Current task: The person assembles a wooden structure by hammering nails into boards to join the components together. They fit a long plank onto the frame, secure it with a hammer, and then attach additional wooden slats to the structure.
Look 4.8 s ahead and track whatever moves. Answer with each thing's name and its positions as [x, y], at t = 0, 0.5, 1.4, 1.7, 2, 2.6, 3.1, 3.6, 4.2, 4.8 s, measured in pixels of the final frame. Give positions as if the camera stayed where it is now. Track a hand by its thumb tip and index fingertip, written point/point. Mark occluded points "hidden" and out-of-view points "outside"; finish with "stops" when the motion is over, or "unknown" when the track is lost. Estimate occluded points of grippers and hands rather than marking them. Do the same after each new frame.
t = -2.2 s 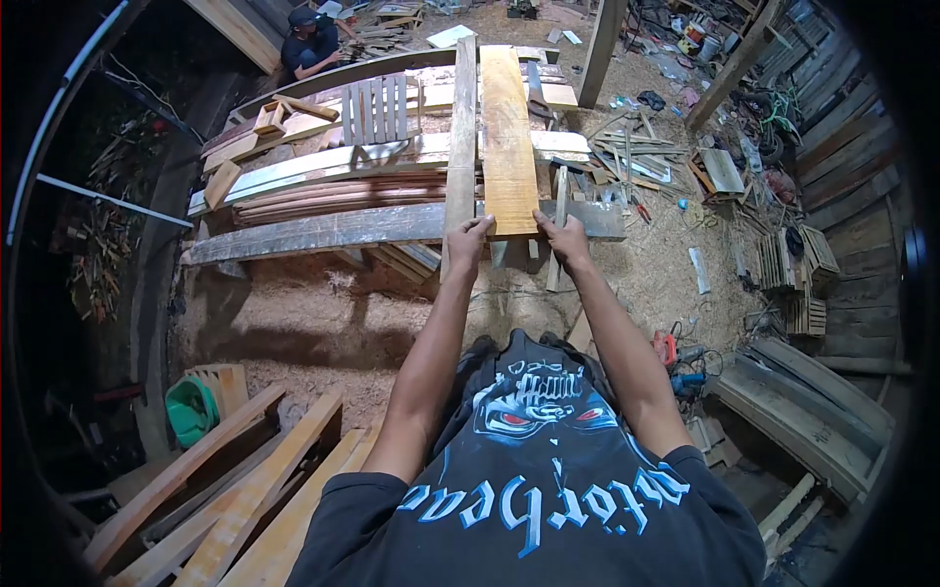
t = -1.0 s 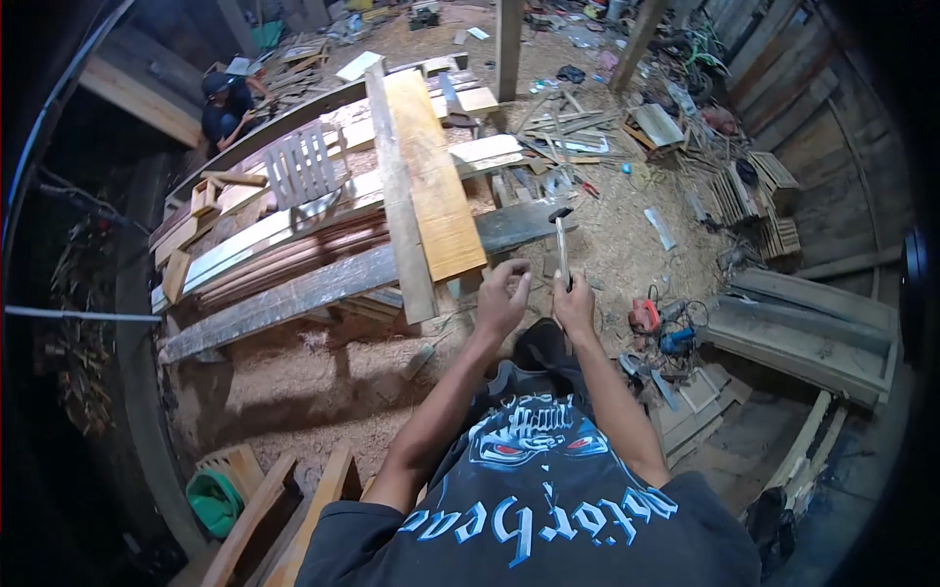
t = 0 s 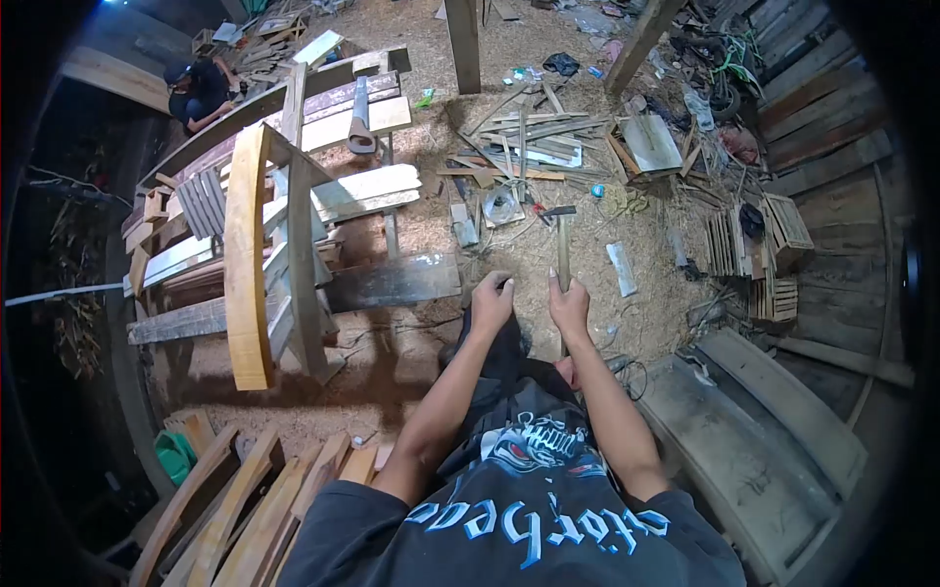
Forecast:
hammer with wooden handle: [564, 249] [540, 181] [498, 190] [499, 192] [510, 189] [519, 179] [497, 205] [417, 294] [390, 299] [320, 281]
left hand: [510, 280]/[509, 276] [510, 206]/[508, 206] [494, 208]/[490, 202] [497, 209]/[492, 205] [500, 203]/[499, 202] [505, 205]/[503, 208] [488, 252]/[486, 251] [425, 341]/[423, 338] [377, 393]/[374, 388] [240, 378]/[248, 367]
right hand: [551, 272]/[556, 289] [538, 199]/[544, 203] [500, 203]/[502, 200] [501, 200]/[503, 201] [507, 197]/[511, 203] [523, 188]/[526, 190] [513, 212]/[508, 208] [439, 307]/[436, 297] [404, 316]/[410, 304] [319, 303]/[335, 311]

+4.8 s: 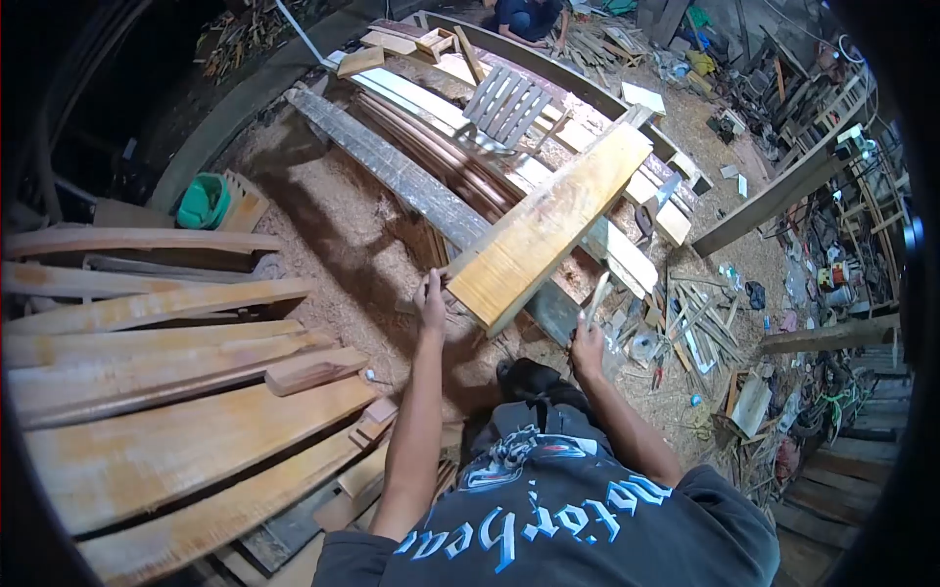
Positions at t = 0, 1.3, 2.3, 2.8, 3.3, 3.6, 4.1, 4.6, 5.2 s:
hammer with wooden handle: [596, 299] [540, 310] [508, 325] [518, 300] [533, 305] [534, 309] [524, 307] [438, 249] [533, 273]
left hand: [434, 269]/[447, 268] [467, 286]/[475, 272] [467, 281]/[478, 273] [464, 276]/[474, 275] [466, 279]/[477, 275] [459, 279]/[474, 270] [467, 297]/[475, 268] [467, 293]/[479, 281] [465, 284]/[474, 264]
right hand: [579, 311]/[577, 327] [501, 311]/[506, 326] [485, 351]/[469, 357] [489, 307]/[496, 309] [496, 312]/[502, 316] [498, 316]/[505, 317] [498, 314]/[504, 313] [453, 296]/[464, 285] [517, 317]/[525, 320]

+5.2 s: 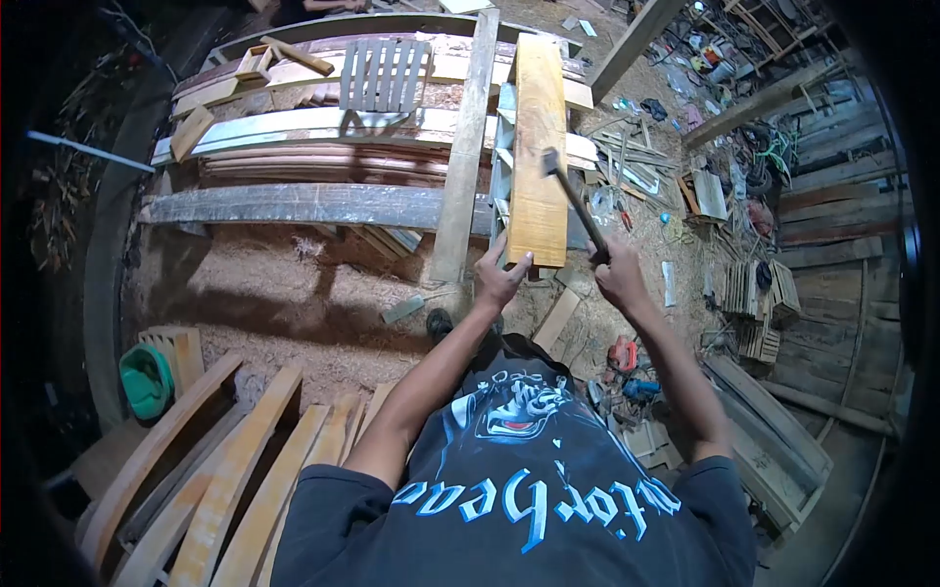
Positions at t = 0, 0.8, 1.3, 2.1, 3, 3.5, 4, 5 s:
hammer with wooden handle: [577, 205] [580, 226] [579, 220] [585, 217] [581, 204] [579, 202] [585, 159] [596, 152]
wooden frame with yellow plank and slanted slats: [536, 154] [543, 149] [544, 147] [551, 145] [549, 142] [548, 138] [548, 118] [551, 117]
left hand: [528, 252]/[513, 230] [531, 252]/[518, 232] [528, 249]/[511, 226] [525, 246]/[511, 224] [535, 247]/[519, 215] [541, 243]/[512, 199] [543, 194]/[520, 157] [532, 179]/[521, 134]
right hand: [592, 248]/[596, 246] [563, 246]/[553, 257] [568, 244]/[555, 253] [570, 242]/[563, 253] [572, 238]/[557, 241] [569, 232]/[553, 236] [576, 185]/[560, 192] [576, 186]/[579, 168]

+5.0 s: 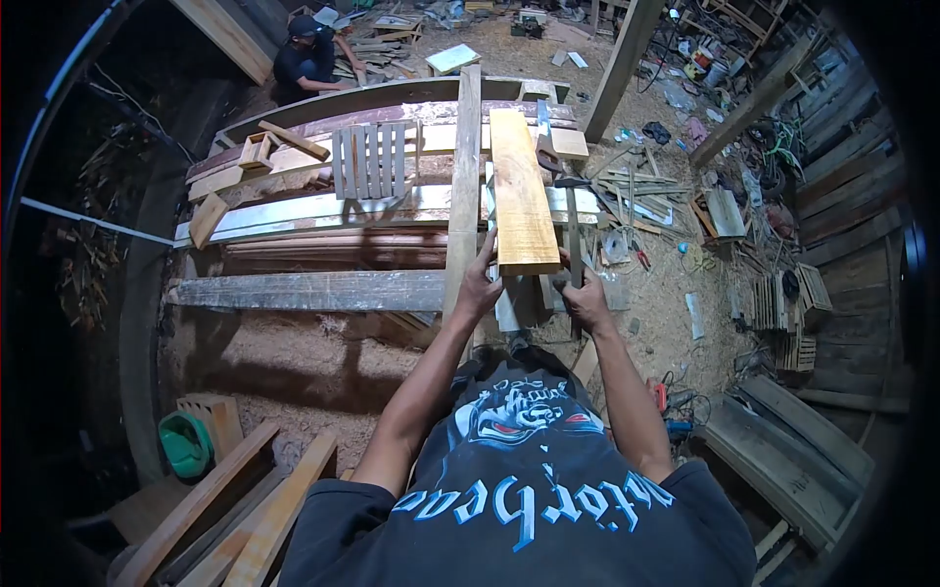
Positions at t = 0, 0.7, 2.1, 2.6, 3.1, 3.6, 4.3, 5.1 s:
hammer with wooden handle: [573, 232] [572, 172] [582, 148] [563, 107] [551, 137] [547, 188] [534, 216] [501, 224]
wooden frame with yellow plank and slanted slats: [521, 203] [526, 177] [532, 156] [519, 133] [513, 148] [511, 159] [495, 190] [504, 194]
left hand: [511, 271]/[493, 227] [515, 200]/[503, 177] [526, 192]/[530, 197] [510, 166]/[513, 172] [502, 184]/[507, 188] [499, 227]/[500, 230] [485, 256]/[487, 261] [487, 258]/[481, 252]
right hand: [554, 274]/[559, 250] [552, 203]/[560, 199] [565, 185]/[577, 176] [550, 143]/[564, 131] [542, 175]/[555, 162] [535, 224]/[552, 205] [522, 221]/[516, 237] [519, 196]/[506, 206]

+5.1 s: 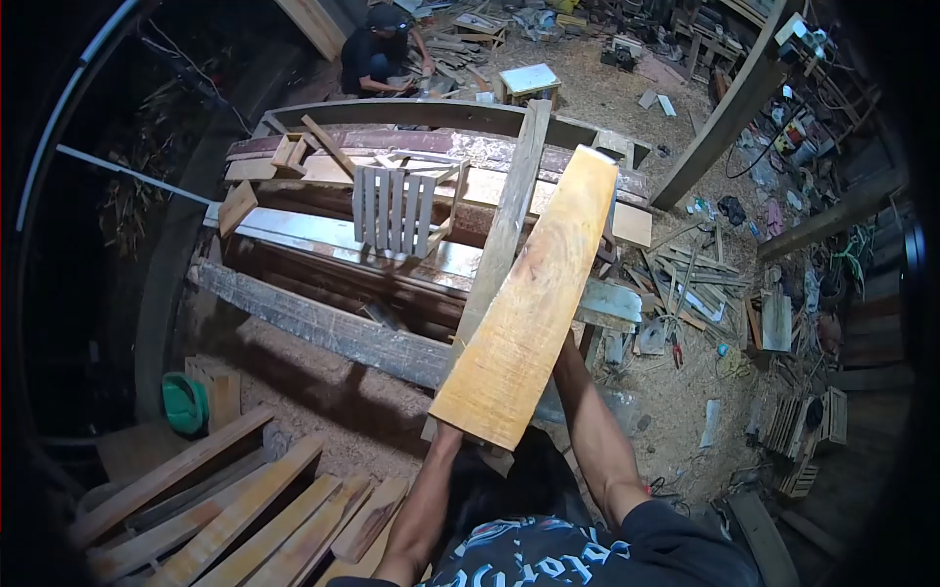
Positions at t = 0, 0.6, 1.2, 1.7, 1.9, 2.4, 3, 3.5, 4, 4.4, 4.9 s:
hammer with wooden handle: [511, 343] [460, 362] [310, 346] [312, 319] [326, 316] [326, 329] [321, 401] [325, 396] [323, 331] [321, 266] [329, 198]
wooden frame with yellow plank and slanted slats: [529, 301] [405, 331] [283, 349] [298, 319] [308, 317] [298, 324] [307, 327] [277, 330] [282, 316] [298, 294] [306, 293]
left hand: [478, 389]/[476, 374] [379, 423]/[393, 413] [279, 411]/[295, 407] [289, 381]/[306, 379] [293, 380]/[311, 379] [253, 387]/[272, 384] [273, 389]/[285, 394] [280, 397]/[271, 382] [285, 337]/[281, 324] [319, 302]/[305, 271] [329, 307]/[315, 271]
right hand: [549, 299]/[534, 302] [464, 331]/[450, 332] [296, 349]/[303, 349] [303, 317]/[309, 323] [313, 317]/[322, 322] [316, 335]/[321, 345] [309, 412]/[319, 420] [321, 415]/[327, 419] [315, 350]/[325, 344] [316, 287]/[325, 276] [330, 209]/[337, 214]

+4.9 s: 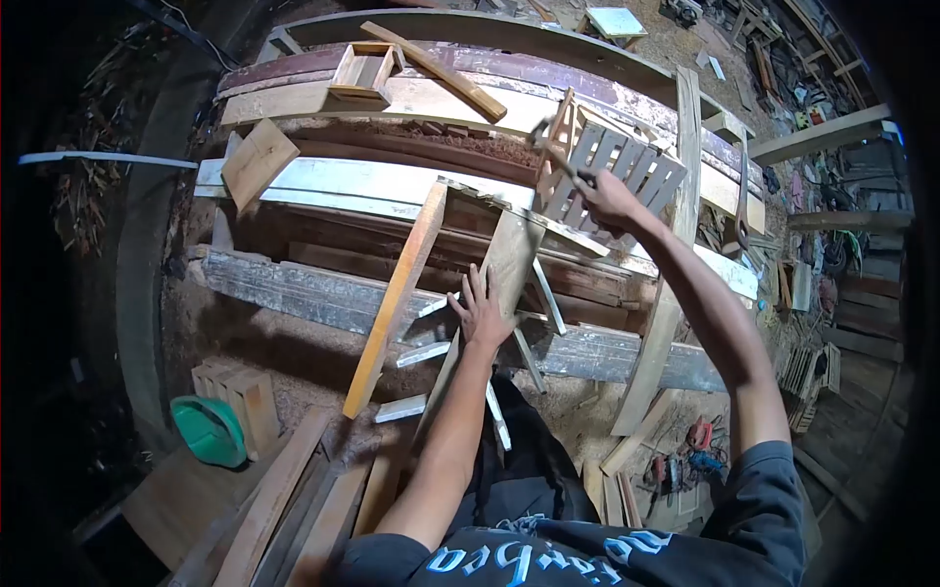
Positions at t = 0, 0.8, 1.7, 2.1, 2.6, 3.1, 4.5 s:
hammer with wooden handle: [562, 164] [555, 187] [495, 184] [551, 209] [573, 196] [593, 357] [613, 382]
wooden frame with yellow plank and slanted slats: [473, 301] [473, 304] [475, 302] [470, 303] [471, 304] [469, 331] [475, 365]
left hand: [519, 318]/[488, 267] [518, 311]/[486, 266] [515, 313]/[484, 271] [514, 316]/[484, 270] [515, 312]/[485, 268] [488, 378]/[460, 345] [522, 421]/[505, 400]
right hand: [577, 186]/[579, 193] [571, 195]/[579, 206] [512, 187]/[513, 195] [570, 197]/[579, 207] [598, 216]/[600, 219] [580, 387]/[581, 387] [601, 410]/[608, 409]

